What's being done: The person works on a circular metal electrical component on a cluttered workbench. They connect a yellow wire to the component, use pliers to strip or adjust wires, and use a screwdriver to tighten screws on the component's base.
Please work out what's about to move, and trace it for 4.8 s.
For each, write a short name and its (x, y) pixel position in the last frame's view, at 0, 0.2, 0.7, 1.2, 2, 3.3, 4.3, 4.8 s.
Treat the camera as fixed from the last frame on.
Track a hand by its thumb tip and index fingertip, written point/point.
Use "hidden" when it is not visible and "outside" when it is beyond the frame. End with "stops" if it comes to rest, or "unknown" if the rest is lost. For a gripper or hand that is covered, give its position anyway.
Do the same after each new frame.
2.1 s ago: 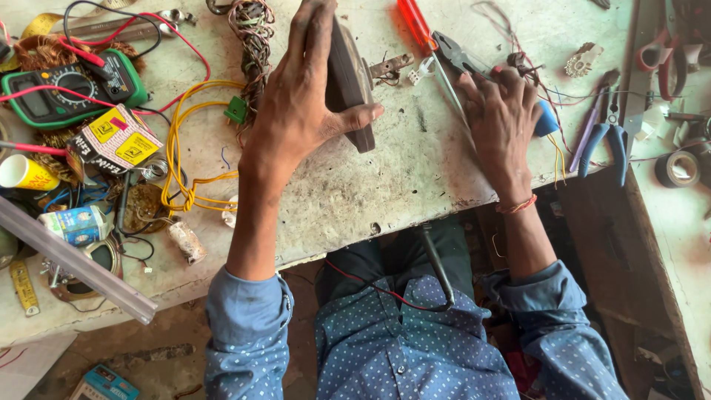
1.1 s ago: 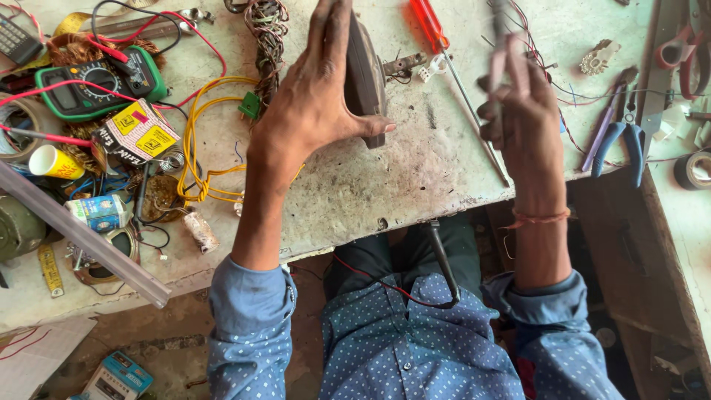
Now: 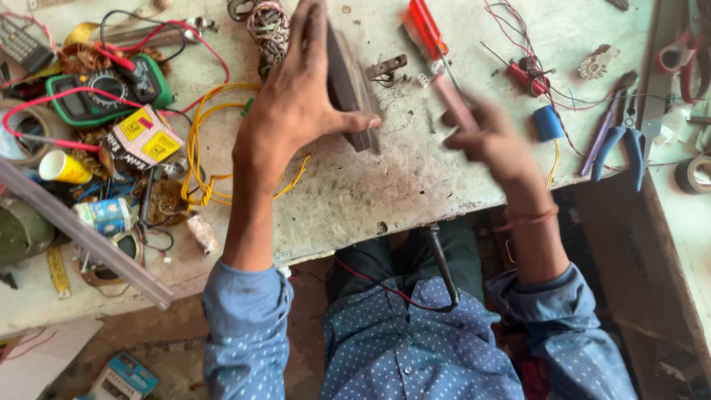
round metal fan motor: (349, 82) (350, 82) (338, 81) (333, 84) (337, 86) (334, 86) (348, 88) (339, 91)
pink-handled pliers: (444, 87) (519, 68) (457, 78) (460, 75) (414, 104) (455, 78) (409, 117) (451, 90)
left hand: (372, 125)/outside (376, 126)/outside (370, 127)/(303, 2) (364, 130)/outside (363, 128)/outside (370, 112)/outside (383, 108)/(355, 11) (379, 118)/(334, 71)
right hand: (456, 118)/(465, 74) (458, 112)/(473, 64) (432, 138)/(426, 99) (442, 122)/(445, 91) (436, 129)/(438, 93) (424, 135)/(419, 102) (412, 151)/(407, 121) (435, 139)/(441, 103)

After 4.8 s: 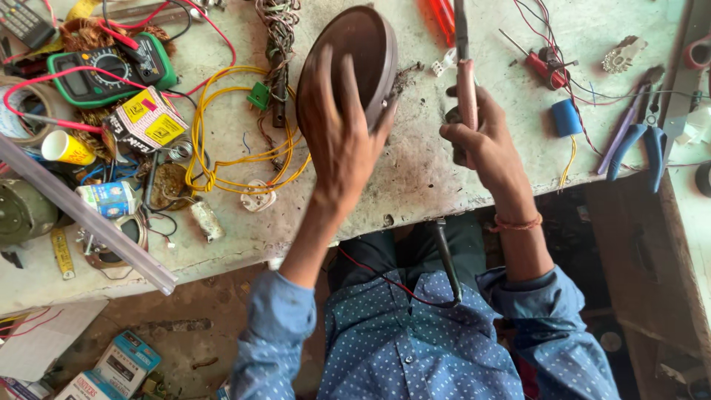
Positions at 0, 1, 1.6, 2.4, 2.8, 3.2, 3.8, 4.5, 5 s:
round metal fan motor: (349, 78) (347, 78) (342, 65) (373, 73) (364, 67) (343, 100) (357, 111) (365, 113) (370, 111)
pink-handled pliers: (465, 80) (454, 82) (486, 78) (488, 84) stops
long screwdriver with red-orange handle: (469, 78) (469, 78) (493, 73) stops
left hand: (389, 107)/(344, 57) (369, 105)/(353, 68) (355, 86)/(338, 47) (391, 128)/(411, 106) (357, 78)/(342, 49) (298, 92)/(299, 83) (331, 133)/(326, 157) (397, 95)/(389, 75) (400, 93)/(388, 75)
right hand: (446, 131)/(454, 93) (460, 129)/(468, 78) (454, 44)/(427, 42) (433, 44)/(418, 37) (441, 67)/(417, 49) (394, 116)/(393, 83) (396, 103)/(401, 99) (415, 105)/(416, 100) (413, 112)/(417, 106)

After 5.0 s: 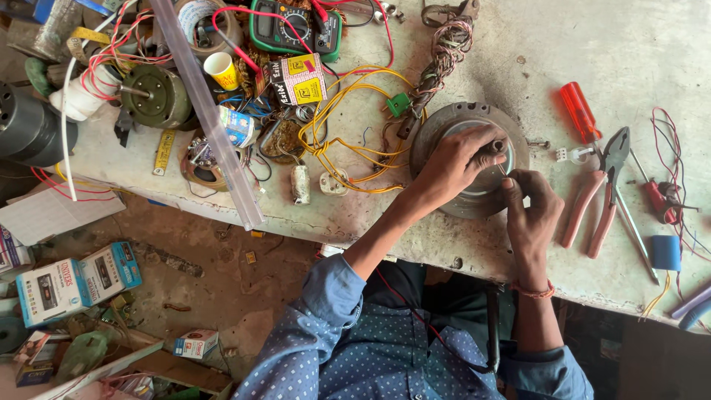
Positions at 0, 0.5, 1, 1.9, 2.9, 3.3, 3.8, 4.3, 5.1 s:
round metal fan motor: (470, 160) (472, 160) (468, 161) (431, 150) (451, 162) (434, 153) (426, 149) (428, 151) (448, 157)
left hand: (506, 157)/(503, 137) (502, 165)/(502, 140) (505, 163)/(492, 150) (430, 147)/(426, 140) (466, 161)/(463, 155) (439, 146)/(436, 141) (427, 144)/(419, 141) (429, 145)/(422, 142) (454, 154)/(454, 148)
right hand: (506, 179)/(510, 175) (506, 182)/(513, 176) (510, 183)/(510, 185) (453, 176)/(459, 169) outside outside outside outside outside

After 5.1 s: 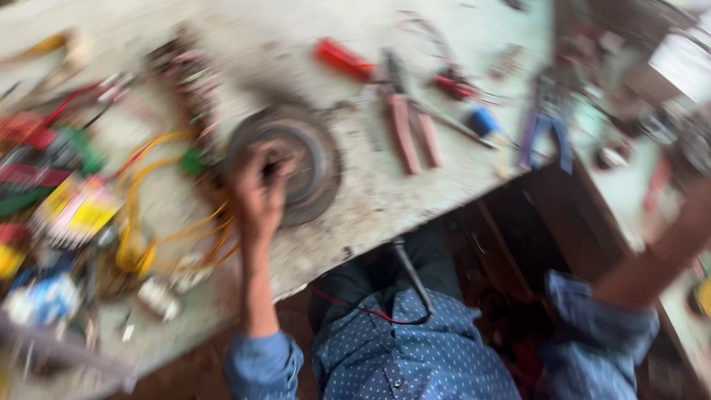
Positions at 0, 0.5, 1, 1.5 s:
round metal fan motor: (284, 164) (297, 158) (300, 156) (292, 143)
metal claw hammer: (585, 109) (493, 114) (410, 161) (383, 185)
left hand: (287, 159)/(284, 153) (272, 179)/(240, 164) (276, 176)/(243, 168) (268, 141)/(238, 126)
right hand: (706, 132)/outside (539, 105)/(555, 96) (413, 124)/(427, 126) (406, 115)/(374, 134)

